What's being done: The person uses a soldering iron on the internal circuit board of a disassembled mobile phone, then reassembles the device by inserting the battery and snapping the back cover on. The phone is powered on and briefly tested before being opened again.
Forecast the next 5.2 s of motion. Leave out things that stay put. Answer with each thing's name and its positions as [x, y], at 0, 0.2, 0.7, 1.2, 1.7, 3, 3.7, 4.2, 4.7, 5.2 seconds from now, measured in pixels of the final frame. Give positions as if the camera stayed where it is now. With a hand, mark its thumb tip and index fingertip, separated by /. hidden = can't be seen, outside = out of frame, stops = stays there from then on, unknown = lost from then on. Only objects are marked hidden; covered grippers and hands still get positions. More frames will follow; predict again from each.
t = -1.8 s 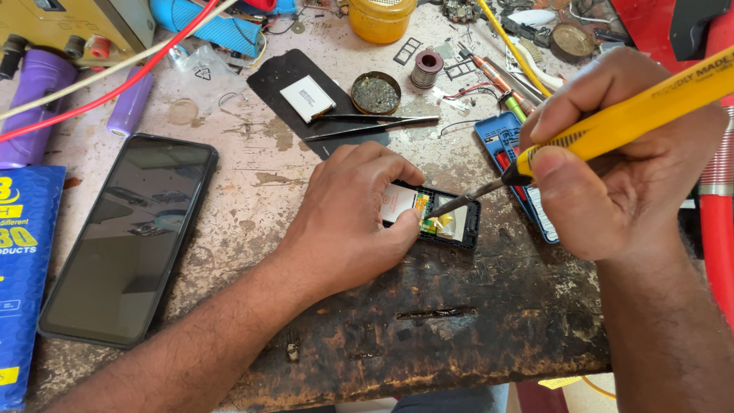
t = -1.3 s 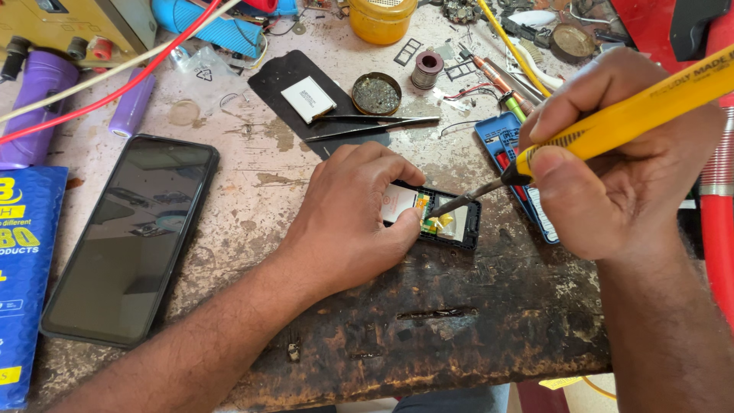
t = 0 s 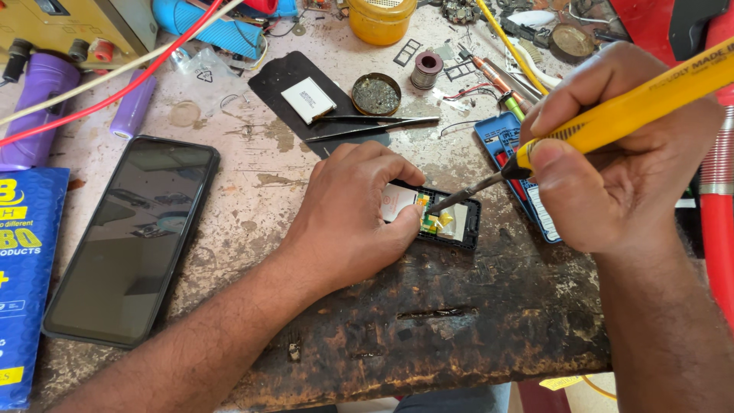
yellow soldering iron: [596, 127] [596, 128] [596, 127] [595, 126] [598, 125] [595, 124] outside outside outside outside
disassembled black keypad phone: [424, 215] [424, 215] [424, 214] [424, 214] [424, 214] [423, 215] [438, 214] [439, 203] stops
left hand: [410, 212]/[412, 186] [410, 212]/[412, 186] [411, 210]/[412, 186] [412, 209]/[413, 186] [415, 209]/[413, 187] [412, 204]/[409, 188] [433, 250]/[438, 161] [434, 235]/[440, 157] [437, 238]/[438, 151] [435, 243]/[441, 153]
right hand: [540, 150]/[553, 133] [540, 151]/[552, 133] [540, 148]/[554, 132] [541, 147]/[555, 131] [543, 144]/[554, 130] [543, 139]/[556, 124] outside outside outside [584, 56]/[636, 14]

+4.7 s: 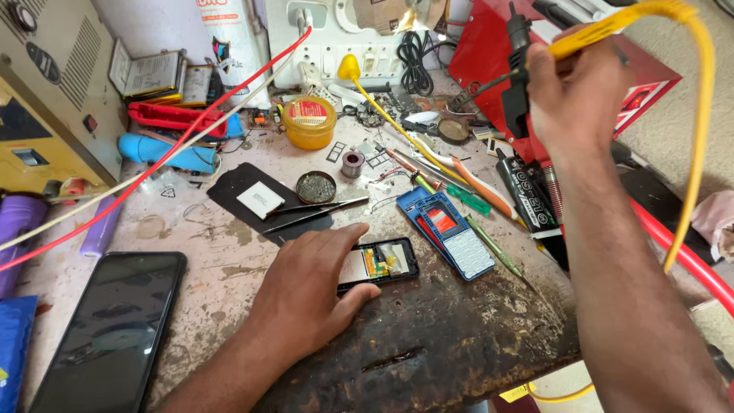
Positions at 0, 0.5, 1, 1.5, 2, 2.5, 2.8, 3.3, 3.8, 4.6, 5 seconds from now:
yellow soldering iron: [573, 44] [491, 93] stops
disassembled black keypad phone: [370, 264] [368, 267] [364, 263] [365, 263] [366, 252] [373, 255] [371, 254] [357, 247] [360, 257] [360, 285] [359, 284]
left hand: [374, 293]/[360, 225] [372, 297]/[362, 227] [372, 292]/[349, 229] [372, 293]/[348, 227] [377, 285]/[347, 220] [380, 289]/[360, 223] [374, 287]/[356, 223] [369, 277]/[343, 207] [373, 289]/[349, 225] [355, 315]/[349, 213] [357, 316]/[352, 213]
right hand: [541, 54]/[555, 53] [449, 145]/[474, 116] [388, 299]/[368, 253] [402, 288]/[421, 271] [443, 301]/[452, 295] [381, 248]/[410, 206] [382, 256]/[408, 210] [445, 260]/[438, 260] [423, 242]/[419, 251] [425, 267]/[431, 261] [397, 298]/[392, 286]

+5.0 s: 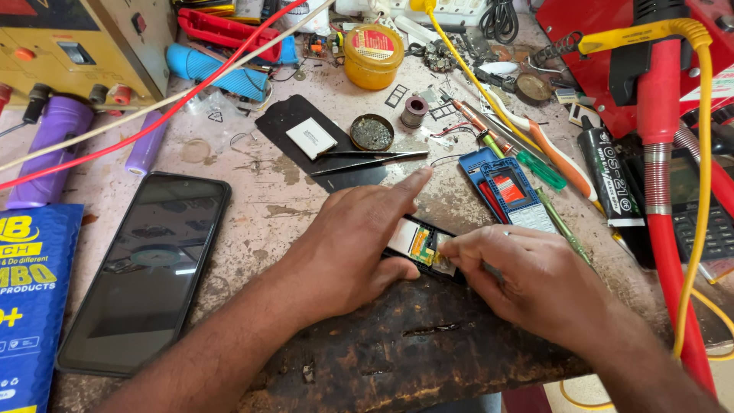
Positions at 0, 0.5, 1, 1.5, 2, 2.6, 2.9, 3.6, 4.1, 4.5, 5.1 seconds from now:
disassembled black keypad phone: [421, 244] [418, 236] [425, 235] [433, 242] [441, 245] [454, 251] [456, 252] [452, 250] [440, 252] stops
left hand: [411, 277]/[427, 163] [409, 304]/[402, 289] [420, 265]/[413, 261] [423, 268]/[412, 265] [427, 266]/[411, 261] [438, 269]/[421, 259] [440, 261]/[424, 257] [446, 252]/[427, 249] [438, 252]/[431, 244] stops
right hand: [460, 266]/[457, 252] [456, 274]/[460, 257] [457, 261]/[461, 242] [435, 295]/[467, 252] [434, 294]/[473, 251] [441, 292]/[475, 257] [449, 289]/[476, 260] [446, 290]/[471, 256] [454, 250]/[455, 243] [451, 250]/[453, 245] [448, 252]/[450, 244]

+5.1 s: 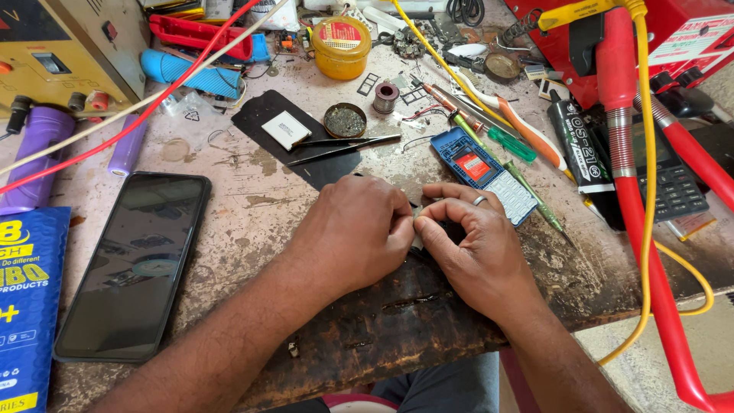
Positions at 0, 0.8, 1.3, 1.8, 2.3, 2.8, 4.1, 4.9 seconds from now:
disassembled black keypad phone: [414, 227] [409, 215] [403, 215] [399, 211] [397, 218] [397, 221] stops
left hand: [407, 221]/[401, 222] [403, 204]/[394, 205] [402, 196]/[399, 194] [396, 247]/[384, 124] [391, 254]/[388, 167] [391, 257]/[389, 180] [385, 251]/[389, 188] [385, 251]/[374, 205]
right hand: [420, 225]/[424, 219] [438, 225]/[446, 210] [413, 215]/[413, 177] [410, 211]/[413, 179] [422, 235]/[403, 184] [400, 235]/[390, 188] [416, 207]/[413, 172] [408, 256]/[415, 218]

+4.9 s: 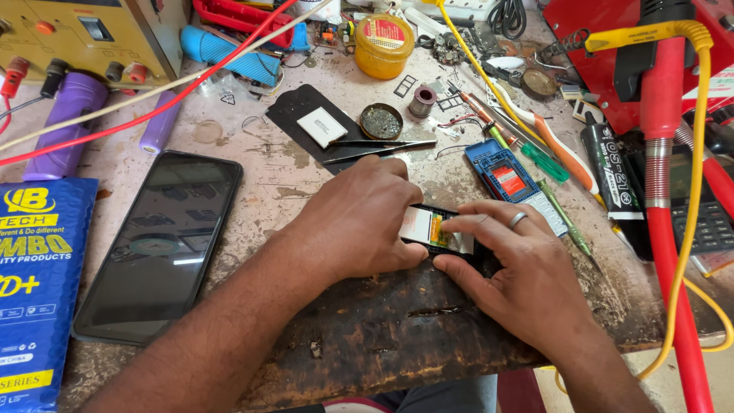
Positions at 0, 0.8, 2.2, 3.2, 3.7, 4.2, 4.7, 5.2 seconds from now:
disassembled black keypad phone: [437, 231] [437, 230] [454, 185] [456, 179] [455, 181] [458, 179] stops
left hand: [419, 258]/[410, 210] [418, 260]/[402, 217] [450, 223]/[412, 188] [453, 216]/[418, 181] [460, 221]/[416, 185] [458, 217]/[421, 177] [456, 215]/[421, 172] [458, 216]/[426, 172]
right hand: [441, 265]/[452, 228] [441, 264]/[452, 227] [464, 240]/[468, 188] [490, 147]/[486, 133] [460, 152]/[487, 126] [489, 146]/[494, 130] [511, 141]/[496, 133] [473, 156]/[496, 128]

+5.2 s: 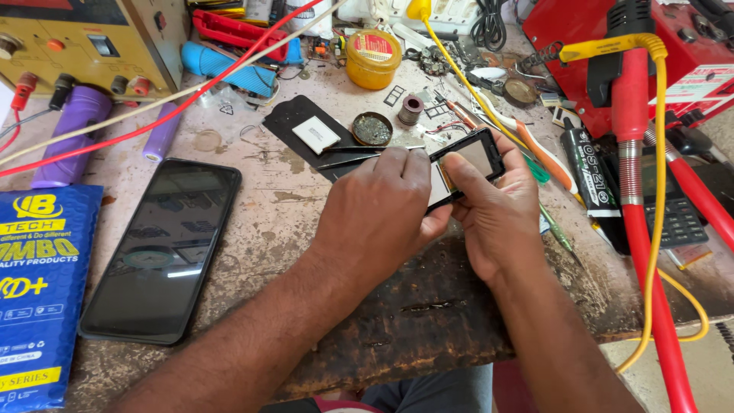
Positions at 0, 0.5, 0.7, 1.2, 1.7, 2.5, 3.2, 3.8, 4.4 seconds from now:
disassembled black keypad phone: [446, 174] [439, 173] [442, 173] [445, 174] [447, 177] [443, 175] [425, 199] [414, 185] [439, 207]
left hand: [444, 212]/[414, 172] [439, 213]/[403, 174] [445, 212]/[408, 162] [447, 210]/[410, 169] [448, 211]/[413, 177] [445, 214]/[442, 163] [425, 168]/[437, 176] [407, 158]/[415, 147] [419, 167]/[444, 175]
right hand: [456, 157]/[477, 131] [451, 179]/[481, 126] [467, 177]/[478, 128] [468, 180]/[479, 128] [467, 178]/[480, 129] [468, 174]/[476, 130] [459, 178]/[468, 142] [418, 242]/[423, 193] [456, 166]/[457, 152]

